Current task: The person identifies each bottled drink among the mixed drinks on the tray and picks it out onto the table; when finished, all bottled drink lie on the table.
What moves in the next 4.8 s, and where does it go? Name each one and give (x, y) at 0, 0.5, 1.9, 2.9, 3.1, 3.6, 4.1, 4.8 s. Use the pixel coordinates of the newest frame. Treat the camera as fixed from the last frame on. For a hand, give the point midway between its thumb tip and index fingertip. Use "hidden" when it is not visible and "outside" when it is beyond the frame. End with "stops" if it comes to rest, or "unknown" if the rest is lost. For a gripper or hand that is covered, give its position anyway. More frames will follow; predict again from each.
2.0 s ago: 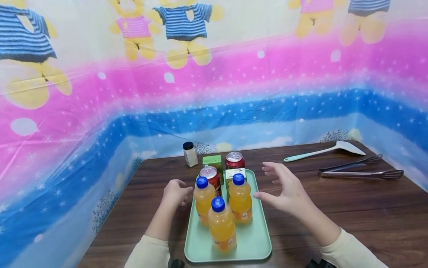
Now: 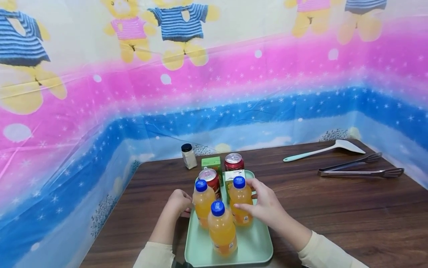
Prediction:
orange drink bottle with blue cap: (241, 203) (242, 205) (265, 180) (267, 175) (267, 173) (265, 171) stops
right hand: (233, 190) (234, 192) (257, 169) (260, 163) (260, 162) (259, 159) stops

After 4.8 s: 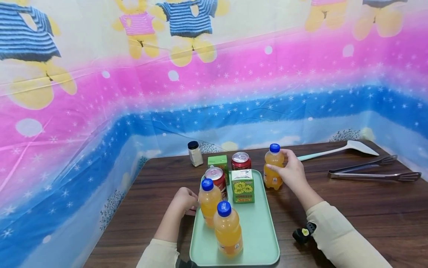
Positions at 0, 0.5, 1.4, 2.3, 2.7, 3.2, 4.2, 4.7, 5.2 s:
right hand: (268, 156) (269, 156) (270, 151) (244, 173) (230, 188) (220, 199) (216, 216) (215, 215) (220, 210)

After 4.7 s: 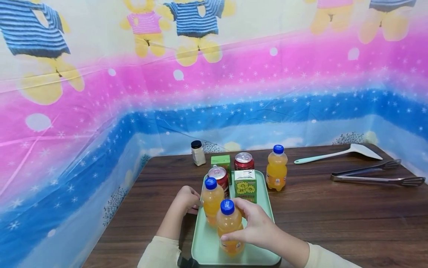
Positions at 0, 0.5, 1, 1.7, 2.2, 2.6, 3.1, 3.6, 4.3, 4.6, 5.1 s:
orange drink bottle with blue cap: (230, 228) (235, 224) (244, 220) (261, 210) (272, 199) (276, 192) (280, 187) (282, 185) stops
right hand: (218, 213) (223, 208) (232, 206) (249, 196) (259, 185) (263, 178) (268, 174) (271, 171) stops

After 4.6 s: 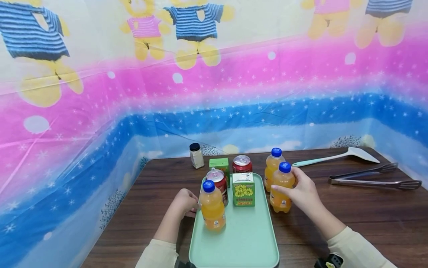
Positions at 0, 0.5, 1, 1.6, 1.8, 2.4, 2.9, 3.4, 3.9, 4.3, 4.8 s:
right hand: (272, 174) (272, 175) (272, 175) (275, 174) (278, 173) (288, 171) (282, 174) (269, 188) (260, 204) (259, 210) (259, 206)

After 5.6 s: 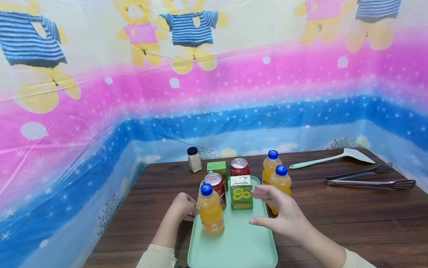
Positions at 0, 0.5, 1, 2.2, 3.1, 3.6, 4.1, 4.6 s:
right hand: (246, 199) (238, 195) (230, 191) (213, 190) (205, 194) (202, 195) (202, 195) (206, 194)

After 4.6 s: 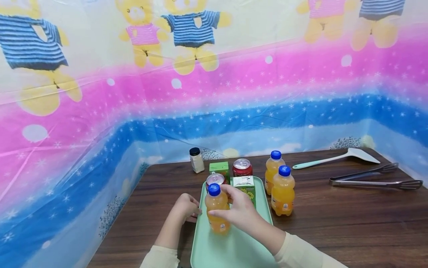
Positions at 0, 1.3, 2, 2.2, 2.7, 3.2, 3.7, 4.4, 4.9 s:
orange drink bottle with blue cap: (218, 211) (231, 223) (246, 229) (251, 229) (262, 226) (273, 223) (287, 220) (292, 220) (293, 220)
right hand: (209, 195) (222, 206) (236, 211) (241, 212) (252, 209) (263, 207) (276, 202) (281, 200) (281, 201)

